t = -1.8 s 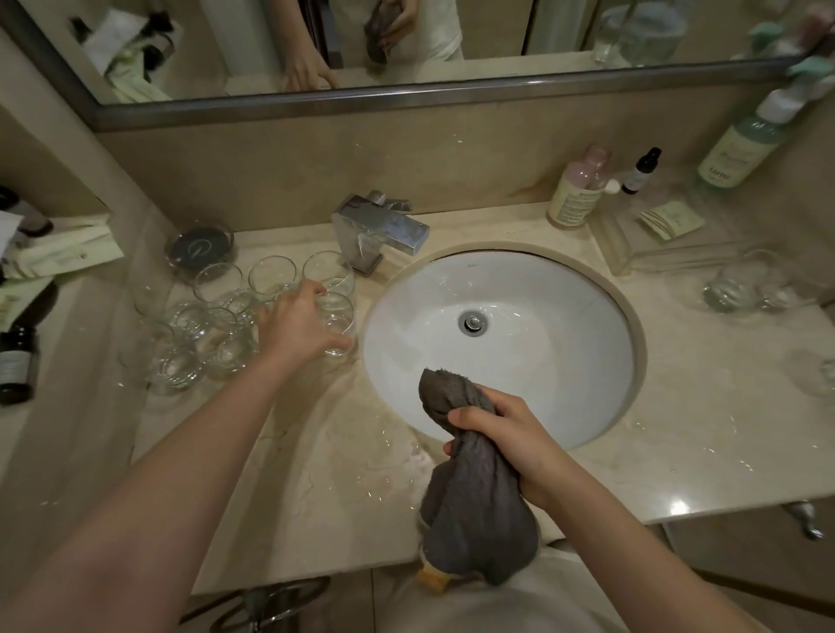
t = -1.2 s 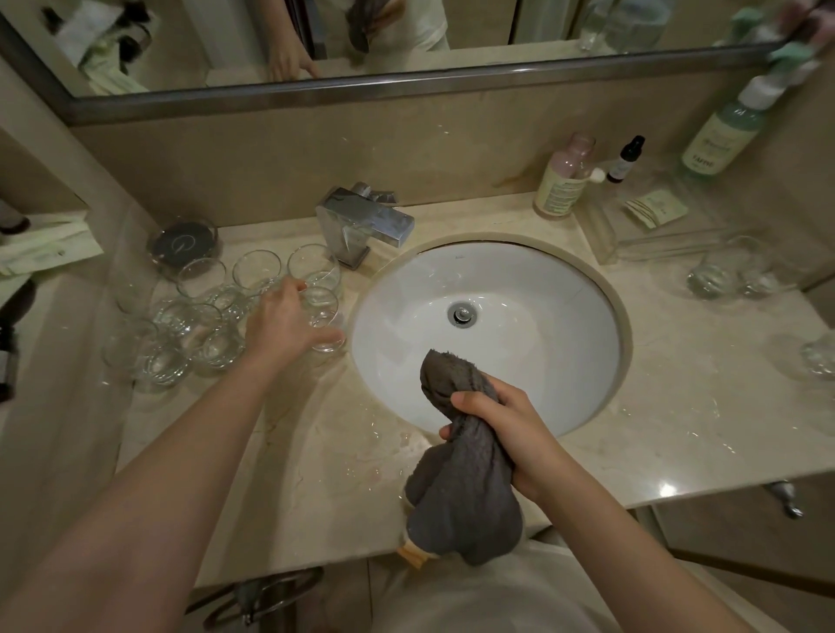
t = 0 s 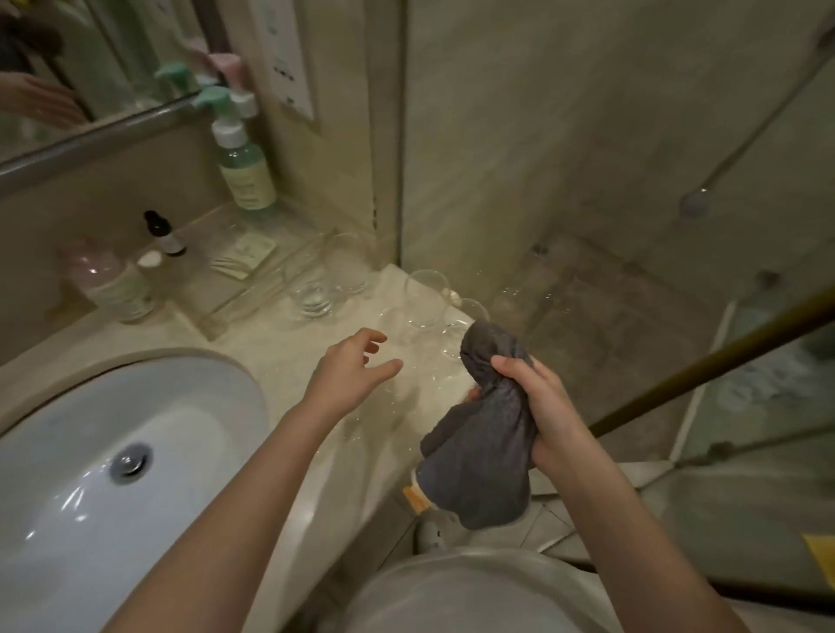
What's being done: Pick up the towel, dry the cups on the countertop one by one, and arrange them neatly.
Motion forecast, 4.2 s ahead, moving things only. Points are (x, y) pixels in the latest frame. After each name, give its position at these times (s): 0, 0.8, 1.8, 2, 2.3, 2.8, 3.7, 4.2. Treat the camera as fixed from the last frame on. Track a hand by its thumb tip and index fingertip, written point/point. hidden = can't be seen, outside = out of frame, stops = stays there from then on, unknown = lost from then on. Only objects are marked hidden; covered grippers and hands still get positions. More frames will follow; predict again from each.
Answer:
dark gray towel: (480, 433) (564, 397) (614, 292) (620, 280) (627, 278) (614, 296) (548, 330) (379, 370)
clear glass cup: (462, 329) (482, 335) (674, 211) (678, 199) (714, 189) (727, 185) (645, 212) (223, 335)
left hand: (401, 361)/(386, 341) (473, 345)/(466, 344) (626, 187)/(562, 157) (601, 164)/(555, 156) (667, 220)/(582, 148) (682, 208)/(567, 158) (576, 211)/(542, 169) (287, 266)/(260, 215)
right hand: (487, 359)/(479, 356) (553, 332)/(547, 321) (665, 176)/(620, 176) (671, 166)/(628, 163) (682, 171)/(642, 175) (676, 170)/(633, 195) (615, 176)/(561, 196) (406, 199)/(348, 220)

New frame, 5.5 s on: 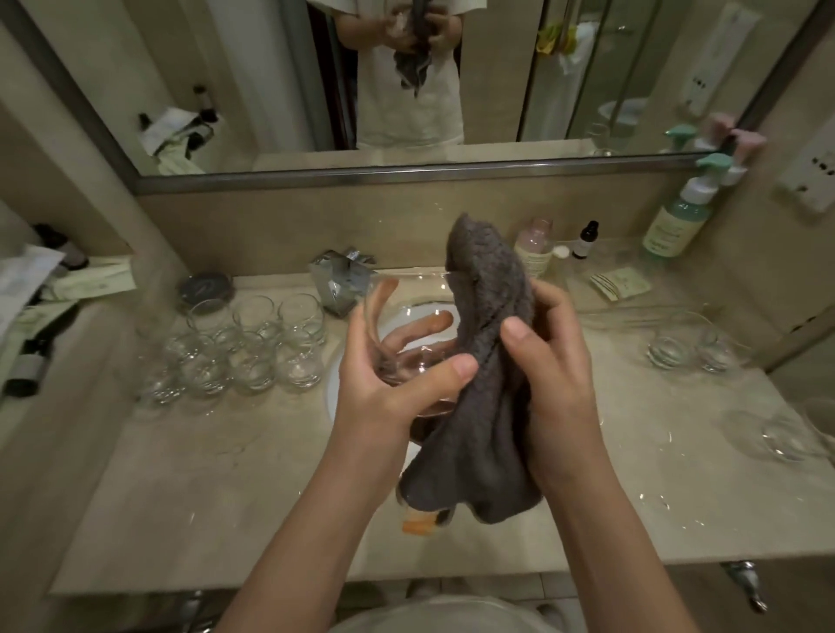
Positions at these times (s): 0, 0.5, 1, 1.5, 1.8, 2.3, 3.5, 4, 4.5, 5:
dark gray towel: (483, 385) (484, 358) (503, 380) (521, 446) (525, 452) (552, 469) (559, 476) (551, 472) (537, 466) (518, 468)
clear glass cup: (420, 342) (397, 307) (409, 311) (443, 365) (448, 380) (452, 405) (469, 401) (467, 381) (451, 385) (445, 379)
left hand: (475, 378)/(410, 275) (423, 391)/(391, 254) (409, 362)/(424, 265) (424, 411)/(477, 327) (448, 421)/(501, 325) (442, 415)/(497, 362) (454, 394)/(503, 347) (457, 400)/(496, 332) (453, 422)/(501, 332) (432, 417)/(483, 284)
right hand: (499, 326)/(497, 286) (508, 293)/(499, 240) (482, 375)/(452, 285) (459, 423)/(467, 424) (469, 421)/(449, 423) (495, 453)/(474, 451) (514, 424)/(467, 423) (539, 401)/(460, 383) (501, 420)/(454, 411) (495, 444)/(437, 391)

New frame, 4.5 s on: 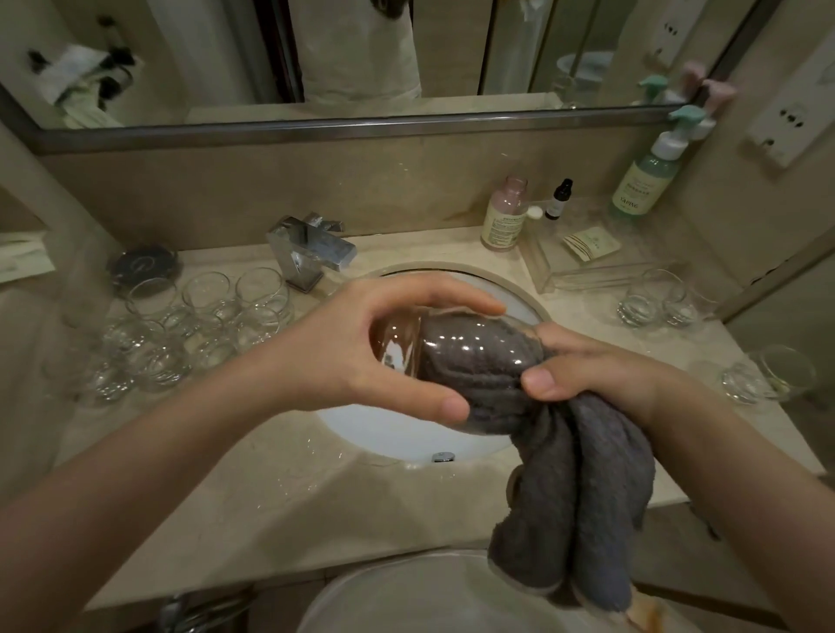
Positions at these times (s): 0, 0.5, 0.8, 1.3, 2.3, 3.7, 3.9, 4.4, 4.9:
dark gray towel: (561, 450) (542, 455) (547, 453) (499, 461) (337, 443) (297, 478) (295, 480) (296, 481) (349, 465)
clear glass cup: (463, 368) (460, 363) (462, 346) (408, 388) (204, 412) (72, 425) (74, 423) (74, 421) (76, 428)
left hand: (470, 412)/(514, 304) (450, 410)/(492, 249) (444, 365)/(474, 296) (398, 390)/(426, 367) (206, 382)/(227, 395) (97, 413)/(20, 413) (92, 413)/(22, 413) (97, 404)/(25, 418) (141, 410)/(105, 395)
right hand: (525, 406)/(457, 393) (516, 431)/(441, 374) (527, 406)/(446, 365) (455, 426)/(412, 413) (310, 385)/(299, 382) (267, 428)/(267, 430) (257, 444)/(265, 434) (264, 435)/(262, 434) (318, 416)/(315, 418)

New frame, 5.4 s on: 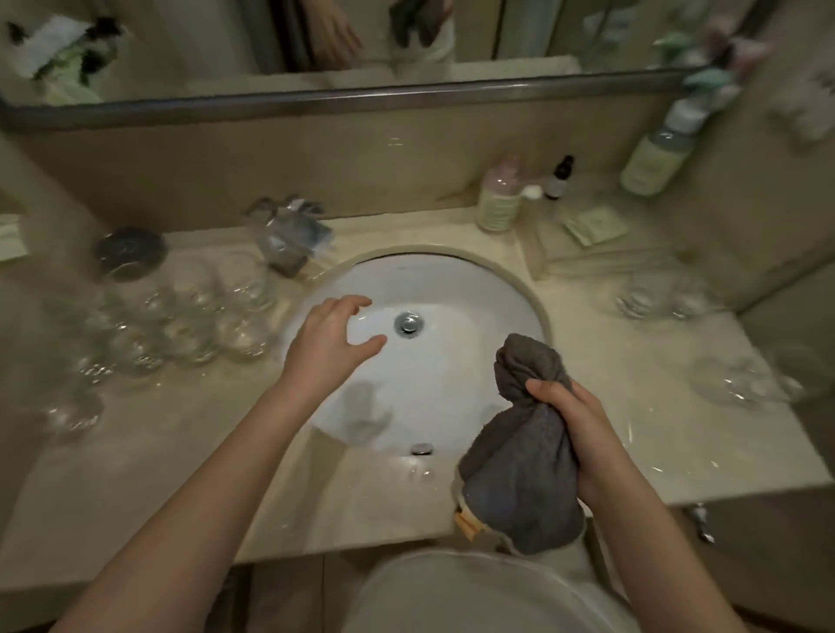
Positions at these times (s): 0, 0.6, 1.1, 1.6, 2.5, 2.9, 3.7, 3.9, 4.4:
dark gray towel: (524, 450) (809, 511) outside outside outside outside outside outside (712, 419)
clear glass cup: (642, 294) (642, 294) (645, 286) (749, 336) outside outside outside (822, 313) (637, 308)
left hand: (381, 338)/(367, 304) (655, 332)/(646, 293) (652, 302)/(639, 299) (777, 323)/(743, 330) outside outside outside outside/(833, 211) (781, 291)/(636, 185)
right hand: (523, 384)/(513, 377) (822, 445)/(808, 438) outside outside outside outside outside outside (791, 308)/(715, 276)

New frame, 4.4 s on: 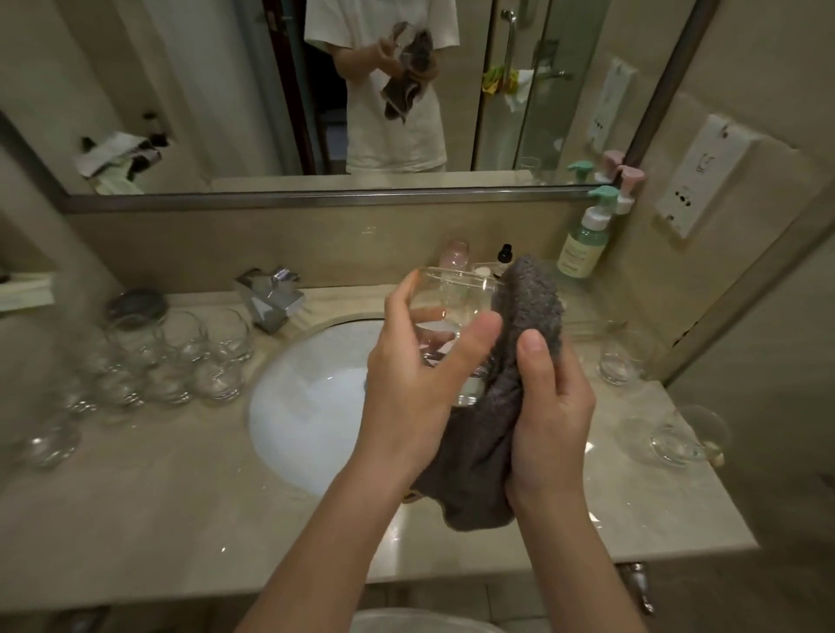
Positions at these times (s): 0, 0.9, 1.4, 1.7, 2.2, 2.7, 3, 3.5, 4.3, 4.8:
dark gray towel: (496, 411) (269, 428) (246, 495) (265, 528) (272, 546) (288, 543) (314, 525) (313, 515) (268, 521) (267, 537)
clear glass cup: (453, 335) (195, 351) (187, 404) (204, 431) (201, 454) (223, 449) (241, 443) (233, 439) (184, 439) (186, 448)
left hand: (487, 314)/(444, 257) (202, 410)/(211, 306) (175, 443)/(239, 351) (202, 454)/(271, 384) (186, 460)/(265, 392) (223, 497)/(276, 397) (239, 459)/(301, 374) (229, 465)/(296, 375) (179, 491)/(245, 390) (191, 492)/(245, 399)
right hand: (527, 332)/(500, 315) (273, 381)/(265, 363) (183, 468)/(213, 432) (215, 516)/(199, 484) (232, 501)/(210, 492) (242, 500)/(259, 487) (272, 499)/(292, 497) (261, 500)/(284, 487) (248, 515)/(252, 496) (240, 528)/(260, 509)

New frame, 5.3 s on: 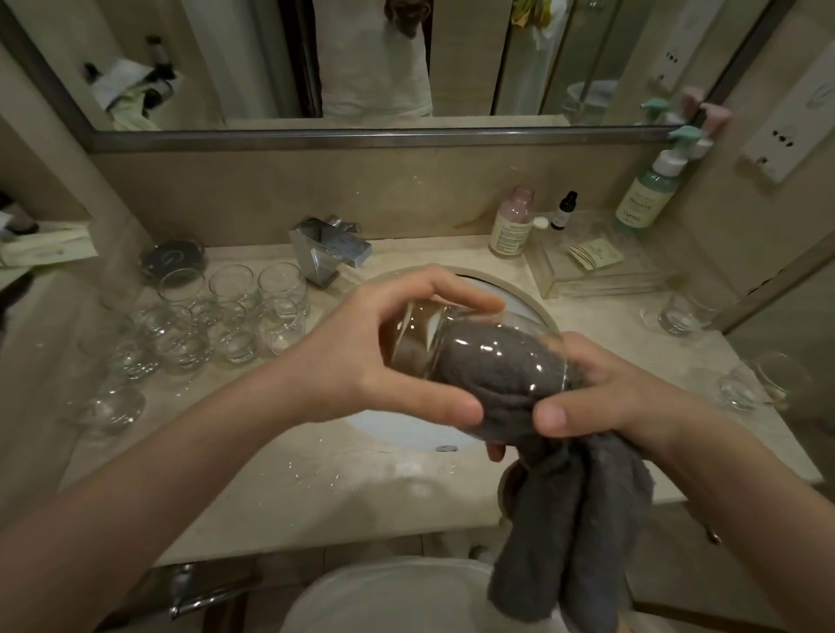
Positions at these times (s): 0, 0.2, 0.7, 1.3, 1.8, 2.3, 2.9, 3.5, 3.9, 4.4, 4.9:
dark gray towel: (555, 463) (553, 431) (555, 441) (506, 453) (428, 420) (335, 467) (308, 492) (305, 498) (289, 497) (299, 497) (450, 464)
clear glass cup: (479, 365) (473, 358) (468, 362) (378, 419) (275, 395) (179, 385) (162, 385) (148, 379) (150, 378) (143, 380) (163, 380)
left hand: (474, 421)/(510, 318) (482, 351)/(493, 339) (469, 388)/(488, 341) (414, 409)/(433, 403) (294, 402)/(295, 345) (219, 391)/(178, 343) (198, 393)/(158, 354) (187, 395)/(146, 355) (180, 396)/(144, 354) (172, 385)/(142, 345) (327, 369)/(319, 347)
right hand: (532, 452)/(479, 419) (501, 421)/(498, 404) (519, 423)/(519, 417) (436, 432)/(439, 422) (376, 369)/(385, 378) (298, 404)/(300, 410) (269, 429)/(272, 434) (263, 444)/(265, 451) (251, 446)/(248, 449) (265, 436)/(261, 437) (438, 399)/(432, 400)

